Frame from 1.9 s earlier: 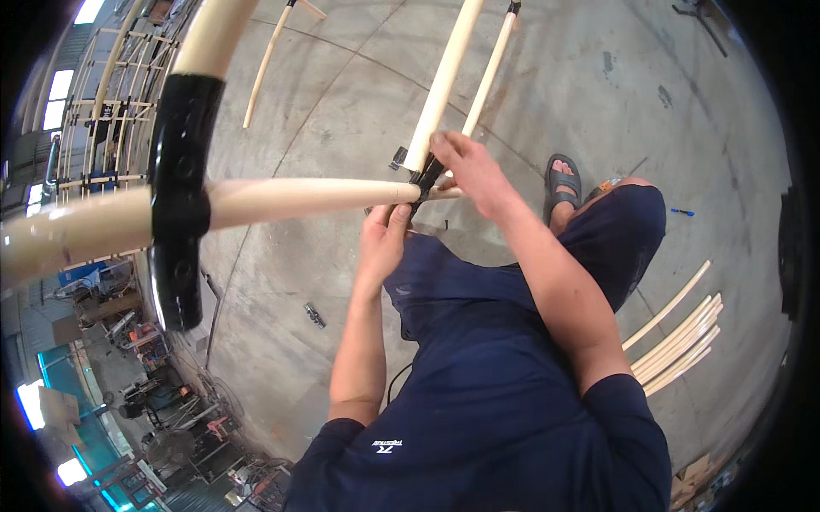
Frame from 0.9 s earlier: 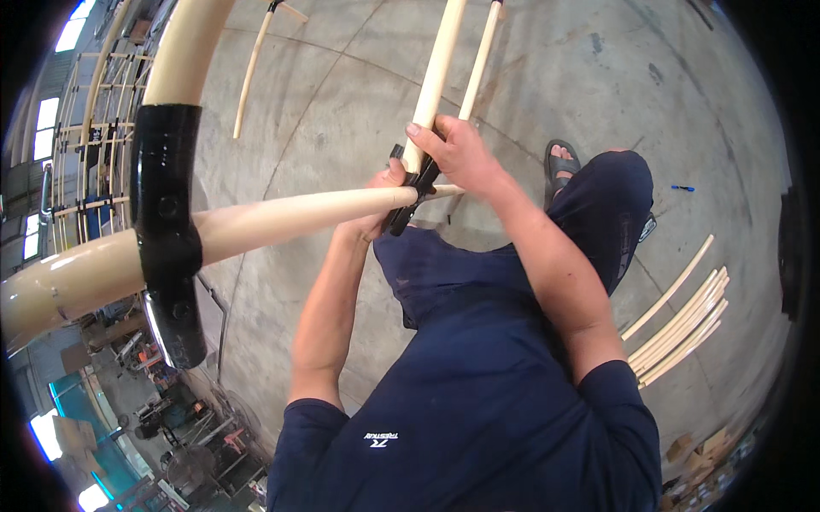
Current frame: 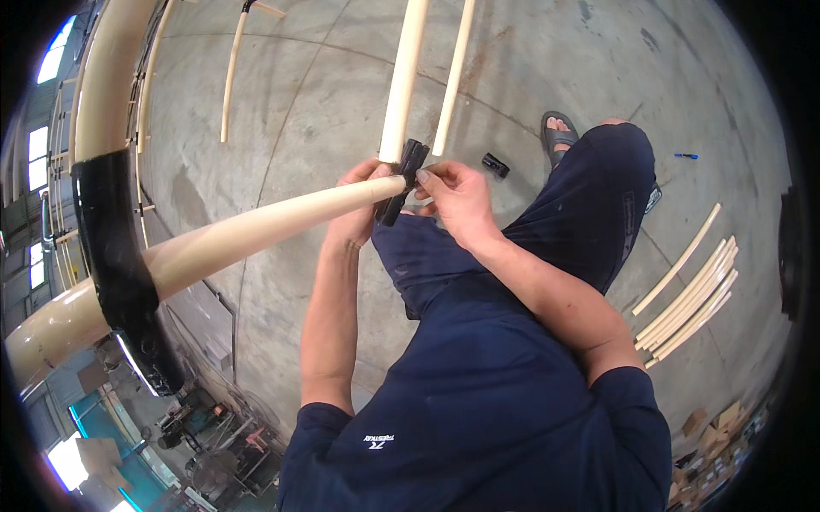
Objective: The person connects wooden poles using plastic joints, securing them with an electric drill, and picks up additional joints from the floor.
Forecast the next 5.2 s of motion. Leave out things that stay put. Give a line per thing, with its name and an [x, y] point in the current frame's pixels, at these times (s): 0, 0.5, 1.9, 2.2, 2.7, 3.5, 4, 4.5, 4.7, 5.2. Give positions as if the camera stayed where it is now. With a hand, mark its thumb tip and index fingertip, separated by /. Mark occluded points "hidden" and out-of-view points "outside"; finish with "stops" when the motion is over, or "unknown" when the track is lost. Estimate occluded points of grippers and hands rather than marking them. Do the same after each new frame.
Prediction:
left hand: [386, 164]/[398, 166] [386, 160]/[395, 155] [380, 175]/[392, 163] [379, 175]/[390, 163] [379, 166]/[390, 170] [384, 167]/[389, 167] [381, 165]/[390, 167] [377, 169]/[389, 167] [377, 167]/[387, 163] [365, 160]/[378, 161]
right hand: [419, 173]/[418, 178] [423, 176]/[420, 171] [432, 161]/[428, 156] [416, 168]/[417, 170] [417, 169]/[418, 171] [418, 173]/[419, 170] [419, 173]/[418, 172] [441, 172]/[436, 161] [419, 158]/[414, 156] [399, 149]/[393, 161]

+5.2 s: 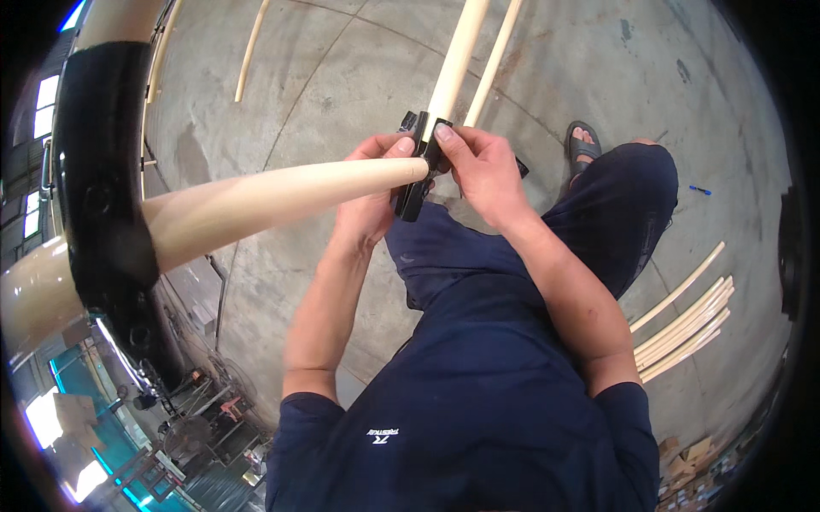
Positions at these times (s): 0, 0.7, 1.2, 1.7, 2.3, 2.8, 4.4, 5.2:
left hand: [402, 139]/[412, 143] [433, 176]/[413, 145] [428, 181]/[408, 147] [433, 178]/[414, 144] [440, 182]/[420, 146] [440, 184]/[417, 147] [435, 190]/[413, 153] [437, 190]/[409, 150]
right hand: [441, 134]/[430, 145] [490, 168]/[477, 157] [465, 169]/[456, 163] [443, 164]/[440, 158] [447, 163]/[448, 158] [448, 163]/[448, 158] [453, 167]/[455, 158] [448, 170]/[454, 163]

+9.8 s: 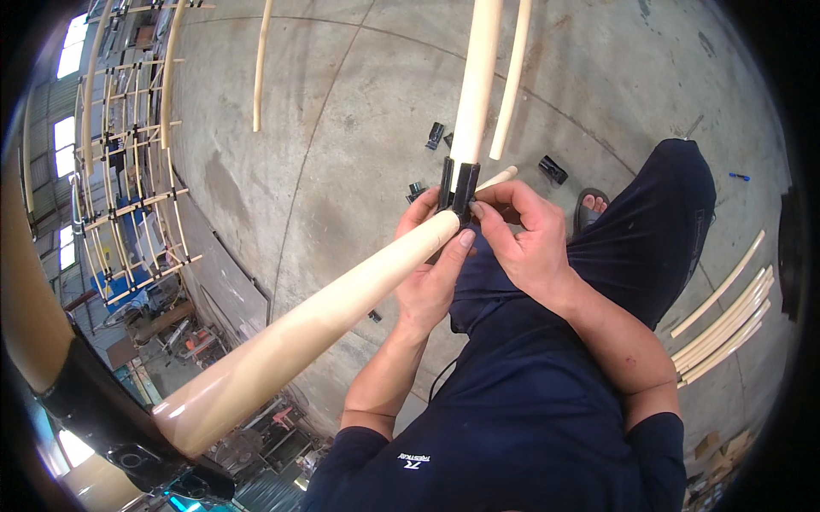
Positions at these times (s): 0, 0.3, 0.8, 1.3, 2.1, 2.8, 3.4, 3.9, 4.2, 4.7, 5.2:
black cross-shaped pole joint: [457, 205] [458, 209] [455, 215] [454, 212] [447, 215] [450, 215] [449, 206] [434, 210] [431, 213] [437, 210] [444, 221]
left hand: [469, 236]/[436, 189] [456, 241]/[437, 189] [428, 192]/[440, 184] [430, 187]/[436, 182] [424, 190]/[433, 183] [428, 205]/[432, 187] [462, 240]/[432, 191] [450, 234]/[421, 194] [448, 236]/[410, 194] [453, 239]/[418, 198] [420, 226]/[416, 195]
right hand: [479, 211]/[482, 200] [483, 210]/[485, 197] [483, 209]/[485, 196] [478, 207]/[479, 197] [472, 208]/[479, 199] [464, 195]/[476, 204] [472, 209]/[475, 196] [457, 210]/[468, 209] [455, 217]/[463, 210] [454, 217]/[460, 205] [490, 151]/[464, 165]

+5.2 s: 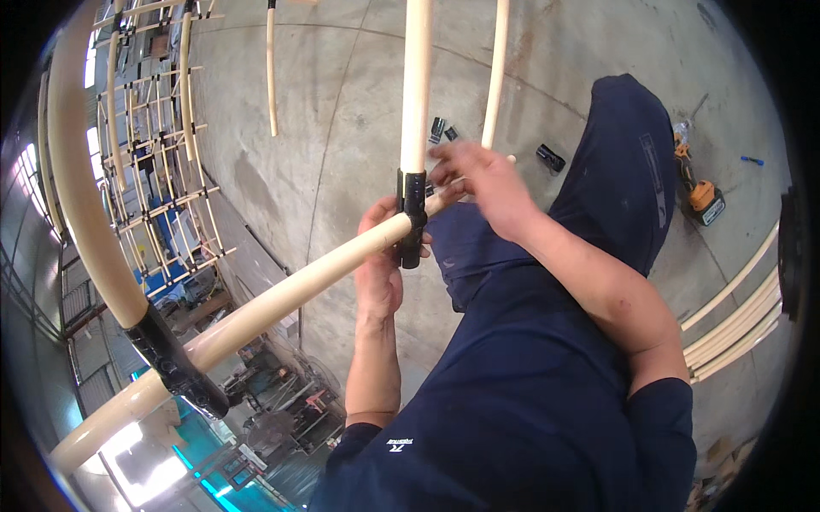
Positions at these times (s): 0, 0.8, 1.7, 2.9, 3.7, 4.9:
black cross-shaped pole joint: [413, 218] [402, 213] [402, 212] [406, 203] stops
wooden crossbar pole: [418, 72] [405, 76] [415, 16] stops
orange cordless drill: [694, 186] [694, 186] [682, 140] [606, 265] [596, 259] [601, 256]
left hand: [384, 225]/[393, 195] [413, 232]/[383, 198] [415, 230]/[384, 203] [416, 219]/[394, 192] stops
right hand: [451, 153]/[434, 166] [445, 79]/[383, 115] [681, 150]/[696, 135] [578, 255]/[577, 242] [567, 257]/[571, 235] [590, 235]/[591, 220]

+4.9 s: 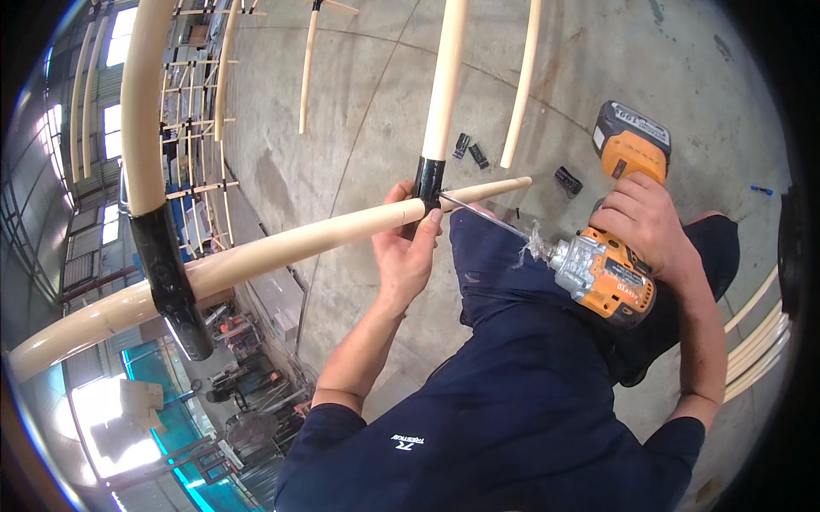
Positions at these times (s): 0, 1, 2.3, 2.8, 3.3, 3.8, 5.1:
wooden crossbar pole: [525, 79] [525, 79] [525, 79] [525, 79] [525, 70] [539, 67] [533, 75]
long wooden post: [305, 241] [305, 241] [305, 241] [305, 241] [318, 229] [328, 213] [380, 155]
orange cordless drill: [615, 250] [676, 211] [630, 183] stops
left hand: [437, 212]/[422, 188] [444, 205]/[427, 174] [435, 228]/[419, 210] [489, 196]/[477, 188] [522, 173]/[496, 157] [524, 175]/[517, 168] [520, 179]/[512, 174]
right hand: [603, 240]/[604, 223] [674, 178]/[662, 158] [642, 106]/[640, 91] [572, 189]/[556, 168] [525, 162]/[504, 149] [536, 165]/[525, 158] [531, 148]/[519, 141]

